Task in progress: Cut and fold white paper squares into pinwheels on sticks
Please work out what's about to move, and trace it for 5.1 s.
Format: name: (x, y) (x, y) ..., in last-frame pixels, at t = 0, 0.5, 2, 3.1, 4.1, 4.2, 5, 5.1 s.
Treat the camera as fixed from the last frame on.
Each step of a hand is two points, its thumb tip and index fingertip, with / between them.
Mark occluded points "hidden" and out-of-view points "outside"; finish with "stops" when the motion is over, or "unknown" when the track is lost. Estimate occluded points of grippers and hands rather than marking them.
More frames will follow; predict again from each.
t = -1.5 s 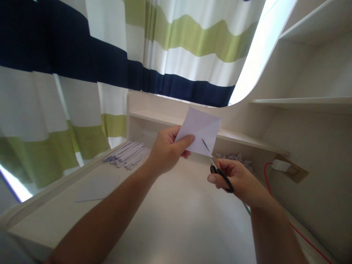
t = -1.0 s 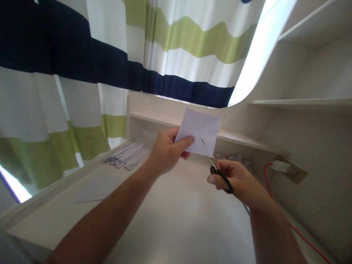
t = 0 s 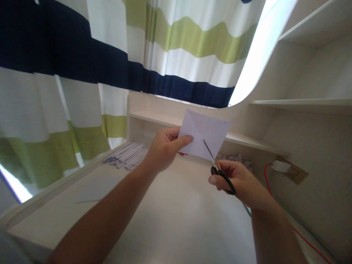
creased white paper square: (202, 135) (202, 135) (201, 136) (202, 138) (207, 165) (211, 156) (218, 146) (217, 146)
black-handled scissors: (217, 167) (217, 167) (217, 169) (217, 169) (231, 155) (240, 154) (249, 153) (248, 153)
left hand: (195, 138)/(193, 143) (195, 138)/(193, 146) (193, 140)/(191, 146) (195, 143)/(195, 147) (199, 158)/(196, 160) (202, 152)/(197, 142) (215, 154)/(210, 156) (216, 155)/(210, 157)
right hand: (207, 180)/(218, 183) (207, 182)/(219, 184) (207, 186)/(218, 185) (207, 184)/(220, 185) (212, 165)/(220, 165) (218, 157)/(224, 158) (223, 151)/(226, 152) (222, 151)/(223, 152)

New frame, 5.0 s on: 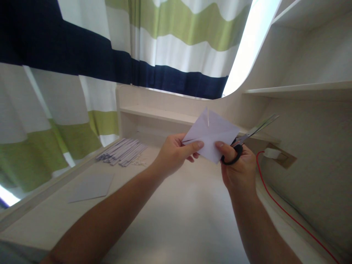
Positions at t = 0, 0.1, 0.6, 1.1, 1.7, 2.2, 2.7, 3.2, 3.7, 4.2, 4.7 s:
creased white paper square: (210, 136) (209, 137) (182, 117) (183, 117) (185, 118) (185, 117) (184, 118) (181, 119) (180, 119) (180, 118) (186, 122)
black-handled scissors: (240, 142) (239, 142) (211, 153) (197, 159) (198, 159) (198, 159) (199, 160) (199, 159) stops
left hand: (206, 145)/(202, 147) (208, 145)/(202, 148) (181, 124)/(176, 131) (182, 124)/(176, 132) (183, 125)/(178, 131) (184, 124)/(179, 130) (182, 126)/(174, 139) (180, 125)/(172, 141) (180, 125)/(171, 142) (180, 124)/(171, 142) (185, 129)/(175, 143)
right hand: (215, 141)/(218, 141) (214, 141)/(215, 142) (200, 165)/(200, 165) (188, 176)/(195, 176) (187, 175)/(196, 176) (187, 175)/(195, 175) (189, 174)/(199, 179) (190, 173)/(200, 181) (189, 174)/(201, 179) (190, 170)/(203, 179) (190, 172)/(201, 177)

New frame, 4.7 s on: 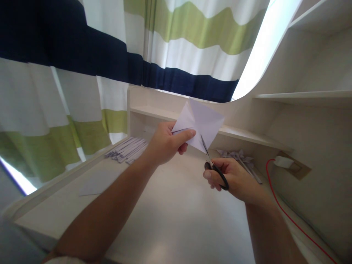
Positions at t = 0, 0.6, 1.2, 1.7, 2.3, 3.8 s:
creased white paper square: (199, 125) (198, 125) (201, 128) (202, 128) stops
left hand: (197, 132)/(186, 146) (196, 132)/(186, 144) (199, 134)/(187, 148) (200, 135)/(189, 149) (200, 135)/(189, 148) (201, 132)/(195, 145)

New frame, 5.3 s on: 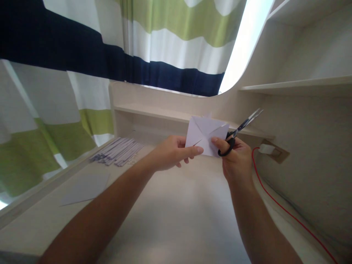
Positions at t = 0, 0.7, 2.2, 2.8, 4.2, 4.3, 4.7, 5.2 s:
creased white paper square: (205, 136) (201, 134) (182, 116) (182, 116) (180, 117) stops
black-handled scissors: (235, 133) (228, 135) (196, 156) stops
left hand: (204, 149)/(196, 153) (197, 139)/(192, 147) (177, 121)/(173, 132) (177, 122)/(173, 133) (175, 122)/(169, 135) (175, 122)/(169, 136) (175, 122)/(167, 137) (176, 123)/(167, 139)
right hand: (212, 138)/(215, 136) (206, 140)/(209, 144) (185, 170)/(195, 173) (185, 171)/(195, 171) (186, 165)/(197, 173) stops

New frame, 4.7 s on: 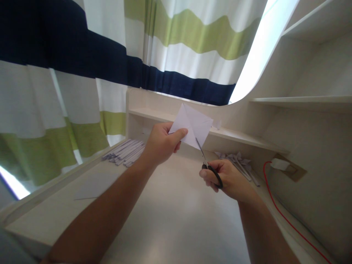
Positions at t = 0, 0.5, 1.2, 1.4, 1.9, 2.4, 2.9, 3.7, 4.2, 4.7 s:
creased white paper square: (191, 126) (193, 127) (196, 132) (196, 132) (196, 132) (197, 131) (198, 132) (198, 132) (197, 132) (195, 134)
left hand: (188, 130)/(180, 144) (189, 131)/(180, 146) (193, 135)/(183, 150) (192, 135)/(183, 149) (192, 135)/(183, 150) (192, 135)/(183, 149) (193, 136)/(184, 150) (194, 136)/(186, 149) (193, 135)/(186, 147) (191, 133)/(189, 141)

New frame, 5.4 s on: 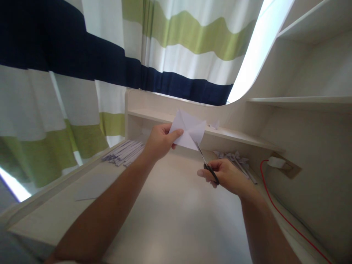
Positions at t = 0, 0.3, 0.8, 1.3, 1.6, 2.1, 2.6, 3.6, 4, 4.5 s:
creased white paper square: (188, 131) (181, 158) (178, 182) (180, 187) (180, 188) (180, 188) (180, 187) (176, 181) stops
black-handled scissors: (206, 163) (203, 190) (200, 185) (201, 185) (201, 186) (201, 187) (201, 187) (194, 189) stops
left hand: (185, 130)/(183, 135) (177, 158)/(174, 163) (174, 182)/(174, 184) (174, 188)/(175, 189) (173, 187)/(174, 189) (173, 188)/(174, 189) (174, 188)/(174, 188) (177, 185)/(177, 181) stops
right hand: (196, 173)/(207, 180) (197, 201)/(207, 203) (200, 190)/(206, 189) (203, 190)/(206, 191) (203, 190)/(206, 191) (202, 191)/(205, 192) (204, 190)/(206, 190) (186, 198)/(183, 198) (186, 194)/(185, 194) (185, 194)/(185, 193)

